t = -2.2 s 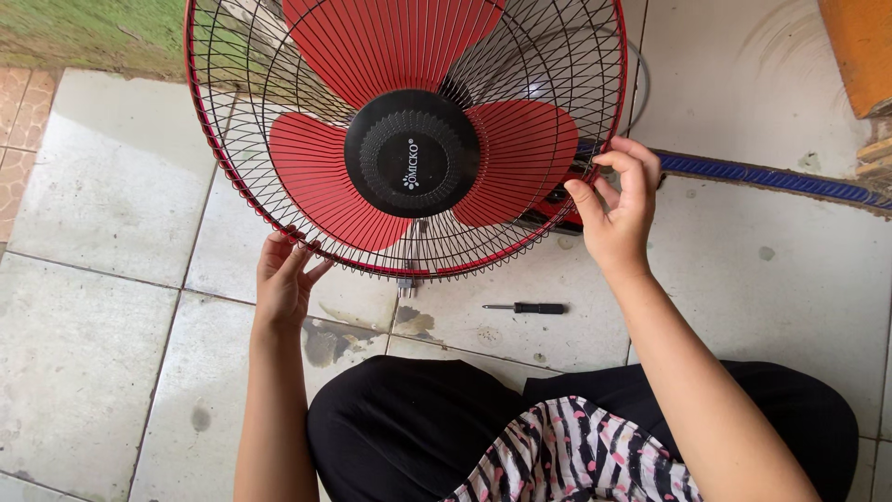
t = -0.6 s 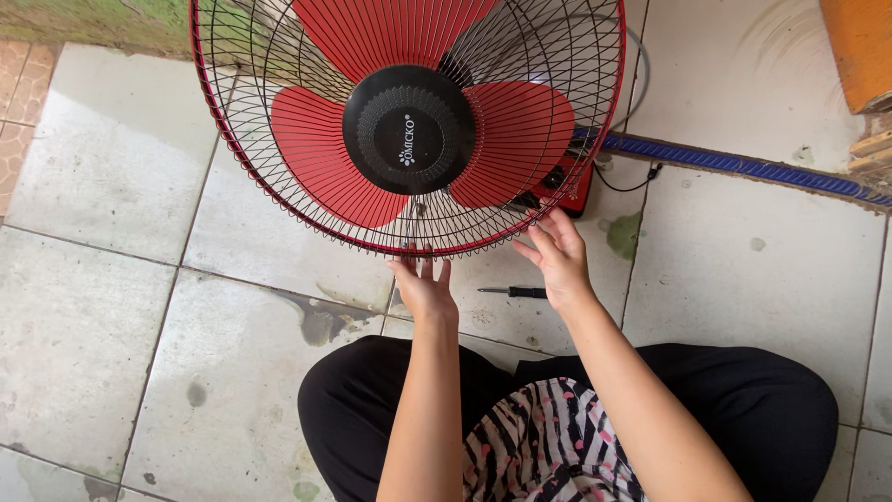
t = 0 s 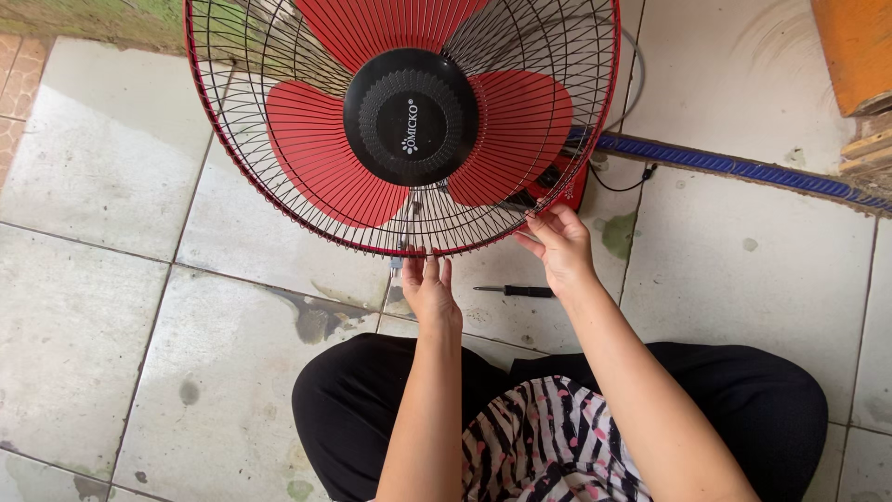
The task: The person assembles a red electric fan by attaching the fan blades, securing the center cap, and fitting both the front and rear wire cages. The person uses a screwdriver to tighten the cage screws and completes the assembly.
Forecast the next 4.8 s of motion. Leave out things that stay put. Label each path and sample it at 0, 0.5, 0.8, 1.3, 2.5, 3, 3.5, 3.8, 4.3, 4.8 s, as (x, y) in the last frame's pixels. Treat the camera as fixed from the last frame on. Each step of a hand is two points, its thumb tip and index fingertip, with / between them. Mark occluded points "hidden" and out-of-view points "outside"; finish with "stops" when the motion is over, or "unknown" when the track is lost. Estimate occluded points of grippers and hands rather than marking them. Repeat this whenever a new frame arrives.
black-handled screwdriver: (514, 290) (514, 290) (514, 290) (506, 267) (478, 256) stops
right hand: (530, 216)/(535, 211) (527, 215)/(533, 207) (529, 224)/(531, 209) (507, 277)/(511, 265) (485, 264)/(484, 247) (485, 255)/(488, 250) (486, 252)/(495, 249) (488, 259)/(495, 247) (502, 245)/(501, 249) (501, 257)/(500, 251)

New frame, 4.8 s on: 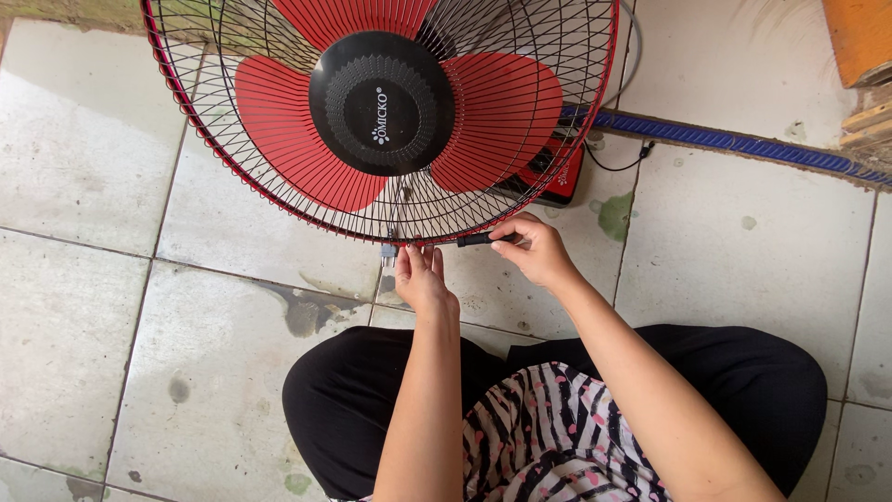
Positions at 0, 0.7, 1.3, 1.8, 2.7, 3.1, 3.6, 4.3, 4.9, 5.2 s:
black-handled screwdriver: (468, 240) (468, 244) (466, 247) (494, 250) (509, 275) stops
black wire front fan cage with logo disc: (382, 103) (381, 103) (382, 103) (387, 104) (367, 126) (367, 126) (364, 136) (365, 135) (365, 146) (365, 146)
red plastic rim ring: (381, 40) (380, 39) (379, 37) (381, 35) (354, 40) (354, 40) (356, 56) (361, 66) stops
left hand: (409, 248)/(410, 243) (409, 247)/(411, 240) (409, 246)/(411, 240) (412, 247)/(410, 238) (408, 210)/(346, 202) (550, 39)/(515, 38) (577, 66)/(501, 20) (552, 75)/(492, 18) (550, 93)/(485, 21) (549, 97)/(485, 30)
right hand: (494, 244)/(493, 238) (487, 248)/(485, 230) (485, 257)/(484, 240) (504, 261)/(503, 244) (580, 141)/(585, 129) (602, 17)/(596, 4) (590, 24)/(579, 22) (589, 30)/(576, 26) (590, 27)/(573, 31) (586, 15)/(571, 21)

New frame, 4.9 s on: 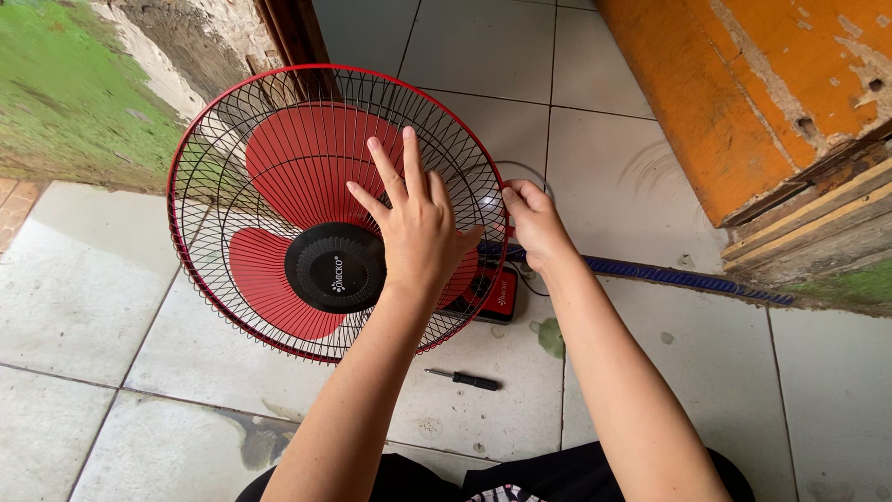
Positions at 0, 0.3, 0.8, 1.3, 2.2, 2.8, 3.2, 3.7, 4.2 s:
black wire front fan cage with logo disc: (337, 265) (337, 265) (336, 265) (333, 268) (334, 268) (332, 272) (329, 273) (338, 271) (370, 246)
left hand: (475, 230)/(425, 187) (475, 233)/(426, 192) (478, 230)/(428, 188) (476, 228)/(431, 194) (482, 236)/(435, 196) (219, 113)/(179, 97) (171, 175)/(182, 172) (150, 186)/(179, 178) (143, 211)/(169, 195)
right hand: (505, 189)/(496, 191) (500, 182)/(492, 185) (485, 139)/(487, 141) (473, 134)/(469, 131) (451, 119)/(450, 113) (434, 137)/(453, 138) (422, 129)/(442, 128) (473, 94)/(465, 115) (590, 83)/(570, 108)

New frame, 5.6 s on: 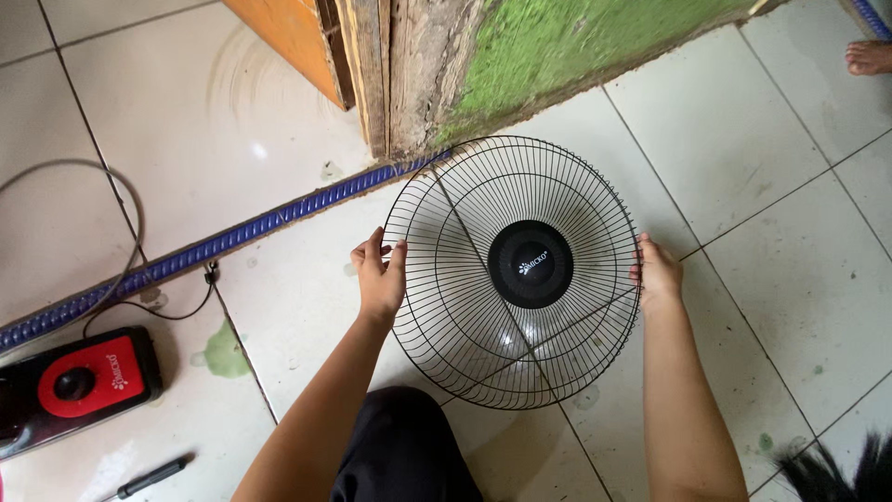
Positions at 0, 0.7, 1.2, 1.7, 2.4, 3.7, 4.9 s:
black wire front fan cage with logo disc: (527, 265) (516, 274) (524, 271) (528, 300) stops
left hand: (403, 245)/(383, 231) (410, 242)/(385, 249) (415, 245)/(390, 247) (378, 233)/(343, 209) outside outside outside
right hand: (644, 236)/(637, 244) (625, 242)/(622, 248) (631, 244)/(631, 248) (567, 194)/(579, 174) outside outside outside

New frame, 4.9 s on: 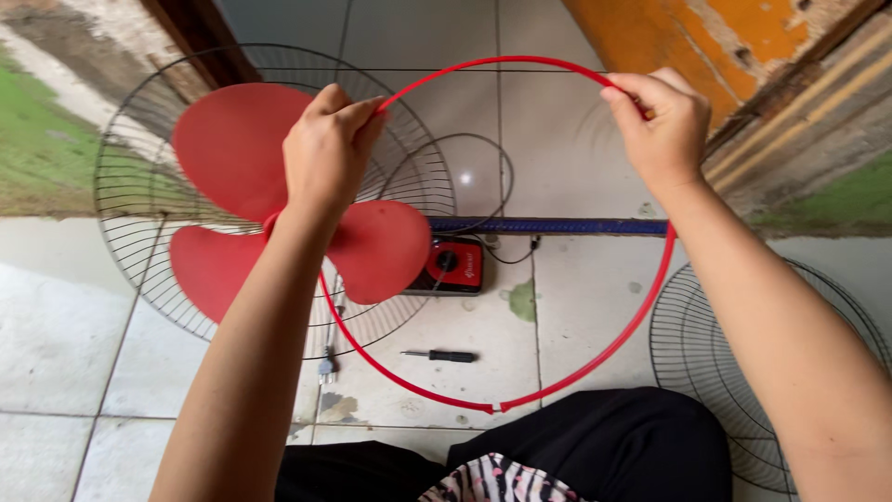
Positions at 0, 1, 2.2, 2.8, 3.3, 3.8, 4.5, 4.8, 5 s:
red plastic rim ring: (495, 233) (565, 274) (590, 283) stops
left hand: (381, 114)/(375, 104) (538, 157)/(531, 160) (535, 193)/(529, 153) (356, 225)/(322, 163) (308, 263)/(274, 220) (310, 268)/(270, 222) (308, 267)/(271, 221) stops
right hand: (613, 93)/(616, 80) (659, 189)/(662, 184) (617, 204)/(630, 171) (403, 204)/(396, 173) (300, 260)/(289, 246) (304, 259)/(316, 243) (311, 254)/(316, 243) (310, 259)/(307, 232) (302, 255)/(307, 234)

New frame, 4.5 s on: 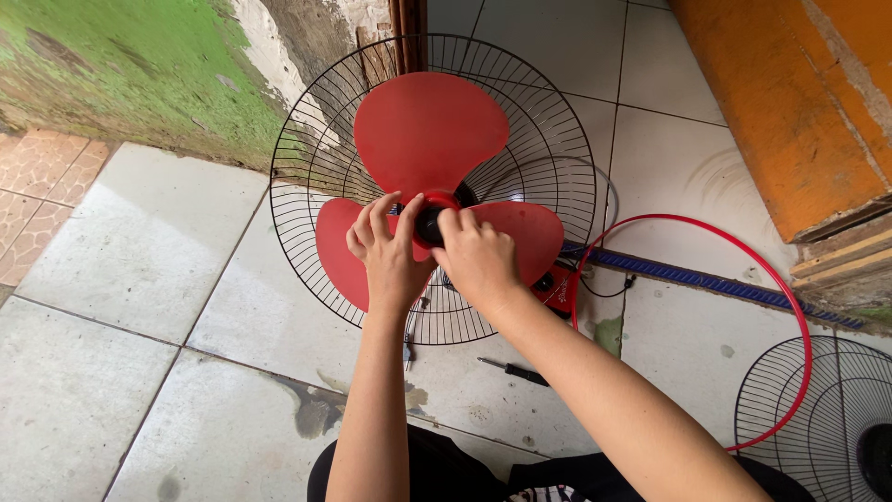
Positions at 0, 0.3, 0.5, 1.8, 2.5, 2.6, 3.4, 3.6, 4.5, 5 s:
black blade cap nut: (433, 223) (433, 223) (435, 224) (532, 227) (677, 321) (673, 324) (666, 325) (669, 327) (624, 255) (452, 223)
left hand: (434, 250)/(421, 199) (434, 250)/(422, 198) (430, 246)/(425, 198) (470, 263)/(442, 195) (676, 331)/(665, 325) (665, 344)/(655, 338) (647, 350)/(632, 348) (647, 351)/(640, 337) (614, 288)/(612, 244) (458, 246)/(405, 205)
right hand: (442, 238)/(450, 229) (440, 243)/(446, 217) (433, 238)/(446, 219) (538, 243)/(548, 221) (679, 326)/(687, 312) (673, 334)/(682, 318) (665, 336)/(688, 318) (662, 333)/(682, 318) (622, 270)/(643, 244) (453, 240)/(459, 209)

